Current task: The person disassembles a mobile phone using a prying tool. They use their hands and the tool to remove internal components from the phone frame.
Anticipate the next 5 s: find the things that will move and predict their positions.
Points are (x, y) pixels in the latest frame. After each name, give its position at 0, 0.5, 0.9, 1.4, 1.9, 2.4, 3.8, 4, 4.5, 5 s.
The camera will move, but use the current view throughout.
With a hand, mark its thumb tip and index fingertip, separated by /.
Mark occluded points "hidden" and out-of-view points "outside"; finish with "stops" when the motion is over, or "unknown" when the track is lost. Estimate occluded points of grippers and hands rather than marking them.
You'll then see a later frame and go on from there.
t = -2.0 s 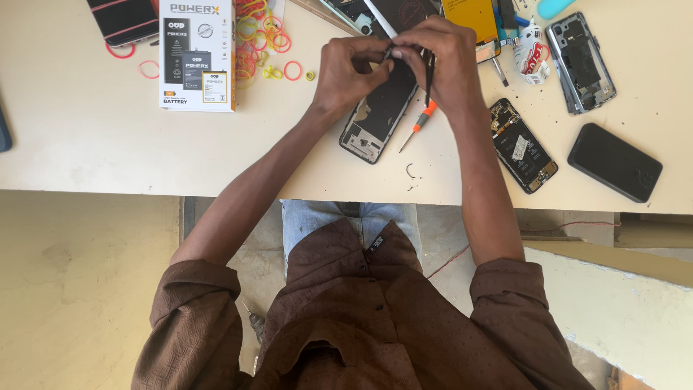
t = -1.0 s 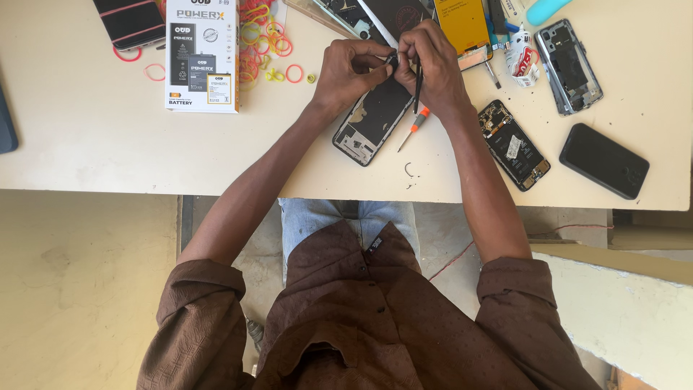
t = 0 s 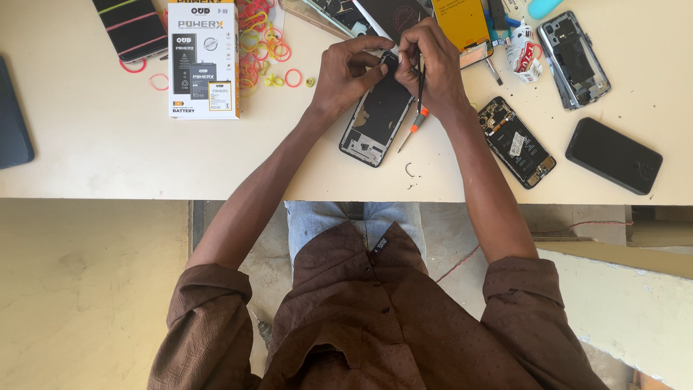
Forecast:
black phone frame: (379, 110) (380, 112) (382, 109) (392, 85) (392, 92) (391, 93) (399, 84) (400, 84) (401, 80) (400, 74)
thin black prying tool: (420, 78) (427, 71) (448, 65) (453, 59) (415, 73) (416, 72) (409, 69) (413, 68) (399, 75) (392, 79)
orange-handled screwdriver: (415, 127) (415, 127) (415, 127) (415, 127) (419, 127) (430, 146) hidden hidden (443, 121) (444, 126)
left hand: (385, 70)/(390, 43) (384, 70)/(379, 47) (385, 71)/(384, 49) (377, 51)/(377, 29) (378, 52)/(382, 32) (379, 54)/(382, 32) (377, 51)/(377, 27) (377, 51)/(378, 28) (371, 49)/(372, 27) (371, 51)/(371, 27)
right hand: (397, 55)/(405, 48) (405, 46)/(409, 43) (423, 36)/(424, 34) (447, 30)/(439, 45) (390, 61)/(398, 57) (388, 60)/(398, 57) (385, 57)/(395, 60) (385, 56)/(394, 57) (378, 57)/(386, 60) (375, 60)/(384, 65)

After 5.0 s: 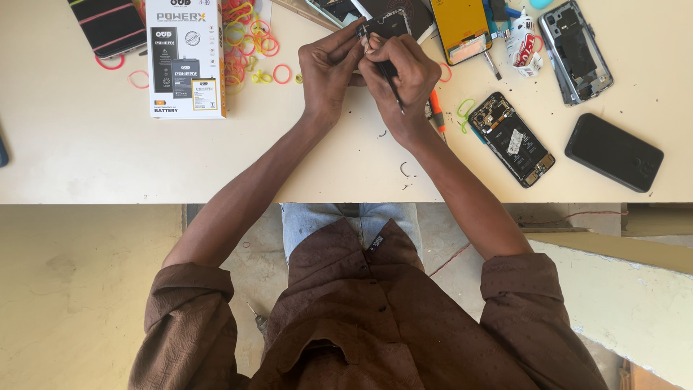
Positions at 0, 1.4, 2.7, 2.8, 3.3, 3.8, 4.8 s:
black phone frame: (394, 67) (396, 78) (397, 78) (397, 78) (398, 78) (398, 79) (393, 99)
thin black prying tool: (386, 73) (404, 71) stops
left hand: (363, 43)/(363, 17) (369, 43)/(372, 20) (369, 46)/(373, 22) (368, 45)/(372, 22) (369, 46)/(373, 21) (369, 47)/(373, 22) (382, 55)/(385, 40)
right hand: (368, 53)/(377, 58) (379, 53)/(387, 55) (378, 52)/(386, 58) (381, 53)/(389, 59) (382, 54)/(390, 57) (378, 55)/(388, 59) (392, 44)/(392, 37)

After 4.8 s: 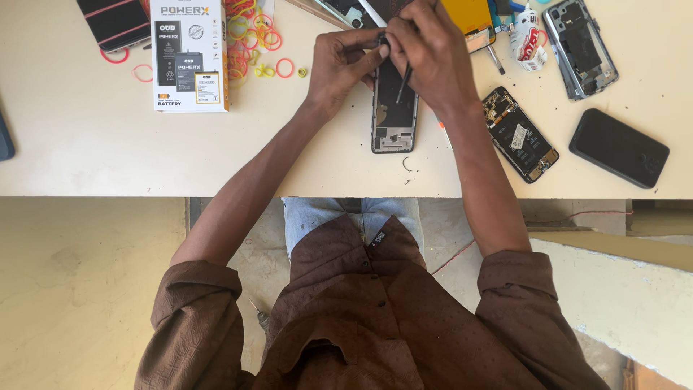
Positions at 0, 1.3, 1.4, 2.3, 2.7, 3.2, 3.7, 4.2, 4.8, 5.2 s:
thin black prying tool: (409, 67) (431, 73) (429, 74) (426, 67) (418, 71) (422, 70) (427, 69) (416, 68) stops
left hand: (387, 50)/(390, 35) (385, 46)/(383, 37) (385, 46)/(382, 39) (393, 49)/(392, 42) (395, 52)/(381, 27) (387, 47)/(383, 12) (388, 44)/(386, 23) (385, 45)/(383, 26) stops
right hand: (397, 39)/(397, 32) (408, 37)/(407, 37) (406, 37)/(405, 37) (397, 46)/(397, 32) (400, 35)/(401, 31) (458, 26)/(438, 28) (397, 45)/(406, 40) (393, 54)/(402, 53) stops

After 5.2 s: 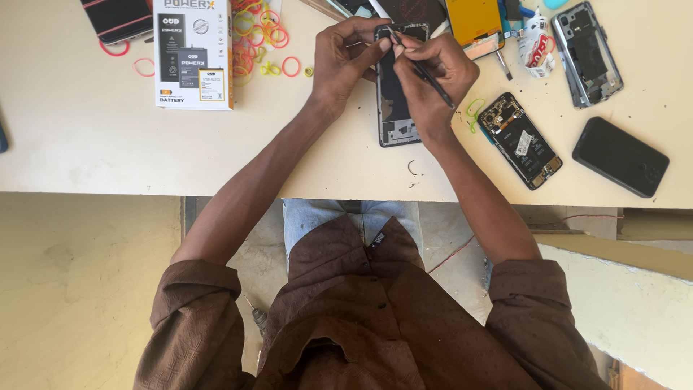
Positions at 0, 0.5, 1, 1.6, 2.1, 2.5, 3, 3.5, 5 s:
black phone frame: (403, 86) (399, 91) (397, 97) (400, 95) (402, 92) (403, 92) (401, 97) (400, 98) (396, 104)
left hand: (388, 43)/(389, 27) (389, 48)/(394, 29) (391, 53)/(395, 35) (392, 53)/(392, 39) (389, 48)/(389, 32) (390, 51)/(390, 31) (390, 57)/(394, 39) (391, 59)/(392, 41) (391, 65)/(393, 46)

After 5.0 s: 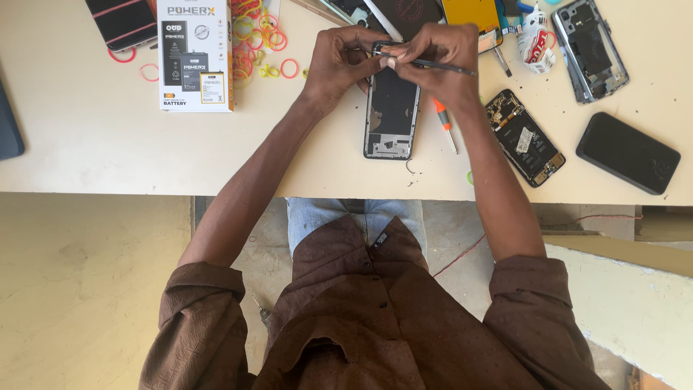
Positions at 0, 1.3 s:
left hand: (387, 62)/(388, 44) (385, 51)/(382, 29)
right hand: (390, 58)/(405, 61) (414, 41)/(424, 45)

